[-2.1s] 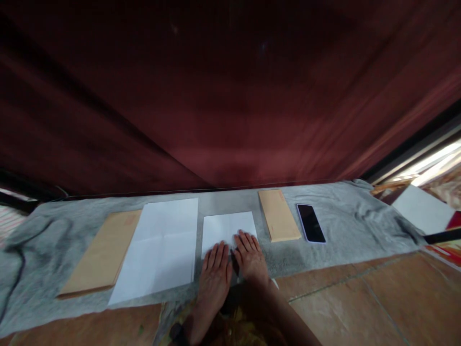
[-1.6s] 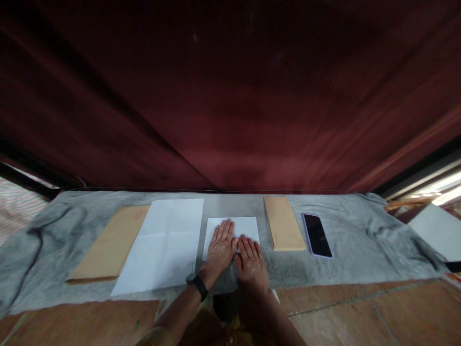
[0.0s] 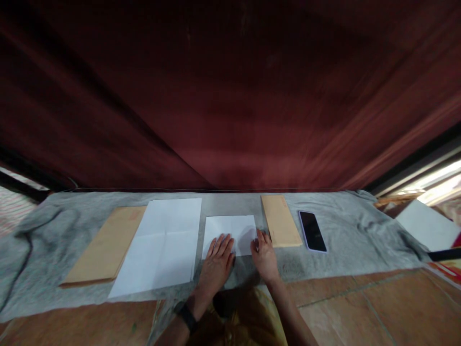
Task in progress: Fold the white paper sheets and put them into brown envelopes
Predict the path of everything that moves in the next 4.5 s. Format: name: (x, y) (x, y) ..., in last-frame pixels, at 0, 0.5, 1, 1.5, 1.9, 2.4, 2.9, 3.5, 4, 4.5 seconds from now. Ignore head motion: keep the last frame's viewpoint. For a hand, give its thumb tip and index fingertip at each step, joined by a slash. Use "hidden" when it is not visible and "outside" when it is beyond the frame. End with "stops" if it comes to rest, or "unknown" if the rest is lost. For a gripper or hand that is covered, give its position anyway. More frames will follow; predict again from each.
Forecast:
folded white paper sheet: (230, 236) (231, 236) (235, 239) (228, 248) (232, 235) (236, 239) stops
left hand: (232, 255)/(234, 242) (232, 256)/(234, 242) (210, 241)/(205, 226) (211, 243)/(209, 230) (214, 234)/(217, 223) (241, 281)/(238, 257) (234, 283)/(232, 258) (224, 286)/(216, 260) (232, 280)/(236, 257) (231, 266)/(235, 250)
right hand: (256, 242)/(255, 230) (257, 245)/(256, 245) (264, 226)/(263, 226) (252, 224)/(252, 226) (257, 242)/(258, 244) (263, 257)/(263, 247) (241, 279)/(237, 260) (258, 275)/(256, 256) (237, 281)/(235, 258) (243, 264)/(237, 251)

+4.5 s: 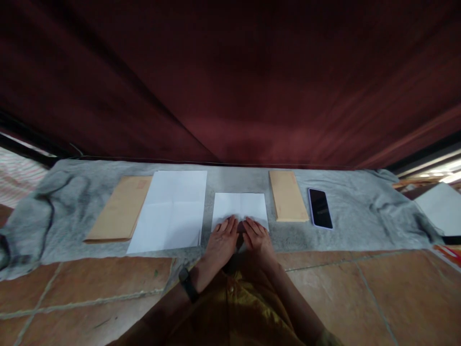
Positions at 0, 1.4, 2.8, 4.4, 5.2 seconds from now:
folded white paper sheet: (240, 211) (239, 211) (241, 212) (235, 220) (239, 226)
left hand: (235, 235)/(239, 222) (230, 221)/(232, 208) (233, 247)/(231, 228) unknown
right hand: (246, 234)/(241, 223) (253, 213)/(252, 201) (253, 245)/(253, 228) (248, 242)/(241, 227) (251, 241)/(246, 227)

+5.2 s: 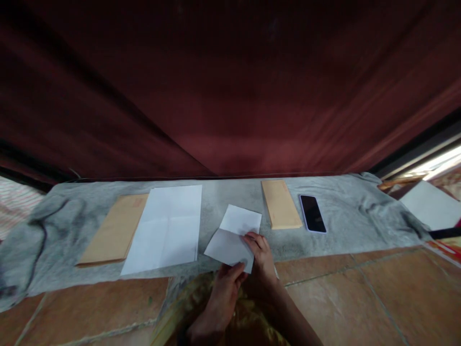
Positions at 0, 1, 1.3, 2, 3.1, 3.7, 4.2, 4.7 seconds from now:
folded white paper sheet: (236, 237) (239, 231) (238, 230) stops
right hand: (248, 251)/(242, 238) (258, 247)/(253, 239) (257, 239)/(255, 231) (256, 233)/(257, 220) (254, 234)/(253, 224) (245, 243)/(243, 231) (243, 258)/(241, 238) (249, 257)/(247, 239)

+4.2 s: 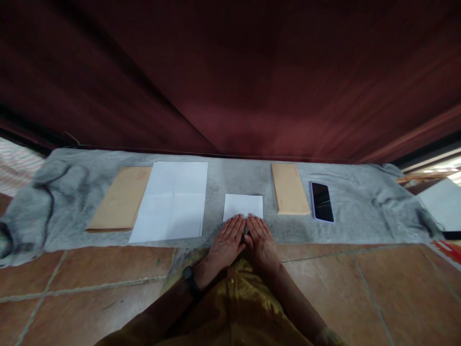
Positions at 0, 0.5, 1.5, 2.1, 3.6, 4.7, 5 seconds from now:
left hand: (244, 242)/(245, 222) (236, 243)/(234, 221) (250, 248)/(249, 224) (249, 247)/(251, 225) (246, 246)/(246, 226) (244, 252)/(241, 228) (242, 246)/(241, 227)
right hand: (246, 238)/(246, 220) (253, 238)/(252, 221) (254, 222)/(253, 208) (259, 203)/(254, 194) (255, 231)/(249, 222) (253, 241)/(249, 225) (251, 241)/(245, 227)

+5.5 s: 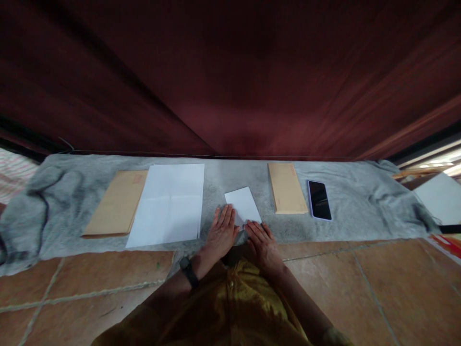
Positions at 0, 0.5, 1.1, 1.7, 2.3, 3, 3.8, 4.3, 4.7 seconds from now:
left hand: (237, 227)/(235, 210) (233, 217)/(231, 202) (239, 244)/(238, 227) (240, 248)/(239, 233) (239, 248)/(239, 233) (243, 247)/(245, 229) (246, 246)/(248, 227) (241, 246)/(247, 229) (242, 248)/(244, 228)
right hand: (249, 241)/(244, 227) (250, 241)/(244, 227) (250, 241)/(244, 227) (248, 240)/(243, 227) (232, 219)/(228, 208) (242, 207)/(240, 195) (252, 236)/(246, 222) (255, 237)/(250, 222) (258, 237)/(252, 223)

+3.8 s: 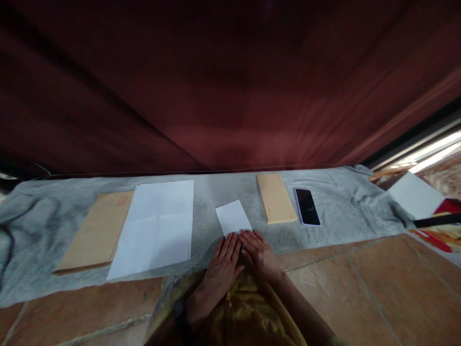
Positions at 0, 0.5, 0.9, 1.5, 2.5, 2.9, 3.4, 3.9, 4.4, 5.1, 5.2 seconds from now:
folded white paper sheet: (234, 221) (234, 221) (235, 222) (234, 223) (235, 223) (227, 215) (230, 222) (231, 224) (230, 226) stops
left hand: (240, 262)/(241, 241) (235, 262)/(240, 243) (236, 264)/(237, 243) (225, 228)/(223, 211) (236, 253)/(238, 234) (219, 237)/(224, 228) (214, 230)/(217, 220) (212, 229)/(211, 213) (218, 241)/(223, 227) (229, 258)/(233, 241) (227, 259)/(232, 242)
right hand: (245, 250)/(238, 236) (249, 250)/(242, 236) (251, 250)/(245, 236) (252, 250)/(245, 236) (251, 231)/(249, 237) (240, 236)/(235, 235) (253, 229)/(251, 227) (251, 231)/(249, 232) (250, 233)/(249, 232) (237, 244)/(235, 231) (231, 254)/(227, 237)

